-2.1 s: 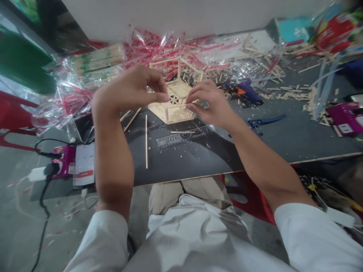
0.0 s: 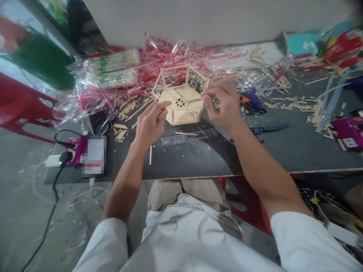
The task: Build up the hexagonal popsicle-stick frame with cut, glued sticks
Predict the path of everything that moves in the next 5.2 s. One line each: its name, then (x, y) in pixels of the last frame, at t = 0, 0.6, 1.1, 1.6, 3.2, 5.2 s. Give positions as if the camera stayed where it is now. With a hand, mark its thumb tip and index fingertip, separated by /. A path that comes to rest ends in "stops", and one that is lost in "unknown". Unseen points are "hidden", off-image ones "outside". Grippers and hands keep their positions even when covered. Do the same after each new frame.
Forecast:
left hand: (166, 111)/(170, 105) (176, 113)/(177, 106) (169, 112)/(169, 116) (161, 109)/(161, 111) (158, 109)/(157, 105) (153, 247)/(172, 219)
right hand: (204, 98)/(200, 99) (203, 109)/(197, 106) (202, 103)/(199, 103) (212, 91)/(209, 90) (209, 97)/(206, 97) (204, 97)/(205, 99)

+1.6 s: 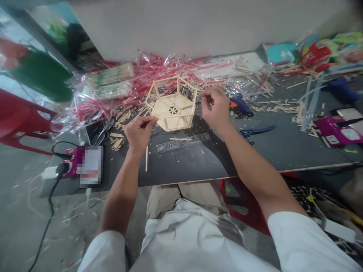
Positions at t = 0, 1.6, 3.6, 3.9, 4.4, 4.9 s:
left hand: (155, 118)/(155, 119) (152, 118)/(151, 114) (148, 254)/(165, 223) unknown
right hand: (201, 99)/(198, 98) (199, 104)/(196, 105) (194, 105)/(196, 106) (195, 103)/(197, 104) (199, 99)/(200, 101) (204, 101)/(203, 103)

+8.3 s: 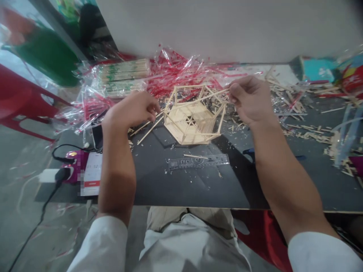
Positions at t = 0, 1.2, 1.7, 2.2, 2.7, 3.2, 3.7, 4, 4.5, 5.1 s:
left hand: (150, 118)/(159, 116) (166, 110)/(163, 115) stops
right hand: (228, 87)/(234, 89) (218, 98)/(225, 100) (219, 99)/(227, 102) (221, 102)/(225, 103) (221, 123)/(214, 122) outside/(222, 261) (229, 102)/(223, 104) (224, 101)/(225, 102) (223, 103)/(228, 101) (225, 103)/(227, 104)

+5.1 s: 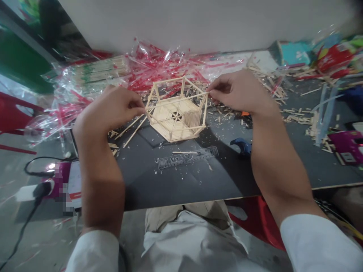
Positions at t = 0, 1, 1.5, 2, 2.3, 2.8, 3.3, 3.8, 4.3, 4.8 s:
long wooden stick: (177, 100) (174, 101) (187, 122) (167, 157) (183, 149) (190, 149) (194, 146) (192, 150) stops
blue ratchet cutter: (244, 147) (244, 147) (244, 147) (244, 147) (244, 147) (248, 148) (216, 157) (209, 154) (207, 153) (204, 154)
left hand: (144, 110)/(141, 114) (126, 112)/(131, 108) (147, 143)/(151, 148) (182, 155)/(177, 155) (182, 153)/(173, 154) (186, 155)/(177, 156) (190, 153)/(180, 153) (190, 155)/(179, 156) stops
right hand: (206, 95)/(208, 95) (210, 94)/(208, 93) (223, 120)/(219, 123) (200, 157)/(198, 159) (214, 158)/(212, 156) (257, 161)/(257, 144) (225, 168)/(224, 179) (216, 170)/(216, 179) (216, 170)/(211, 175) (214, 169)/(209, 175)

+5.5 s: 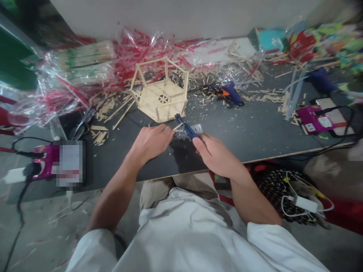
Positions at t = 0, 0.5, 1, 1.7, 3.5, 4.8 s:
long wooden stick: (176, 128) (176, 128) (176, 128) (173, 129) (156, 57) (158, 78)
blue ratchet cutter: (191, 132) (190, 131) (192, 130) (223, 131) (216, 118) (216, 118)
left hand: (172, 132)/(164, 137) (174, 132)/(166, 137) (173, 132)/(165, 138) (169, 133)/(161, 138) (151, 67)/(143, 85) (126, 88)/(127, 93)
right hand: (193, 138)/(192, 148) (192, 137)/(197, 153) (196, 136)/(198, 147) (220, 137)/(231, 132) (177, 83)/(189, 69) (179, 72)/(183, 73)

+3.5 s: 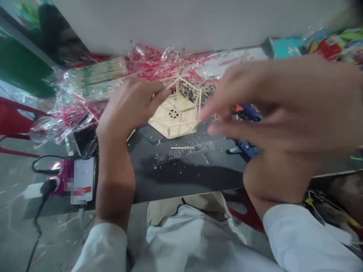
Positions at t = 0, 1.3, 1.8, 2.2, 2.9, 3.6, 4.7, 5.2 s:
long wooden stick: (172, 83) (170, 97) stops
left hand: (167, 92)/(157, 108) (139, 109)/(139, 111) (143, 109)/(141, 113) (143, 110)/(141, 113) (131, 118)/(132, 118) (135, 110)/(136, 112) (144, 108)/(143, 109) (146, 109)/(144, 110)
right hand: (205, 132)/(219, 118) (192, 91)/(196, 91) (199, 90)/(202, 88) (196, 91)/(199, 88) (196, 91)/(198, 92) (197, 92)/(196, 92) (196, 93)/(198, 91) (231, 92)/(234, 90)

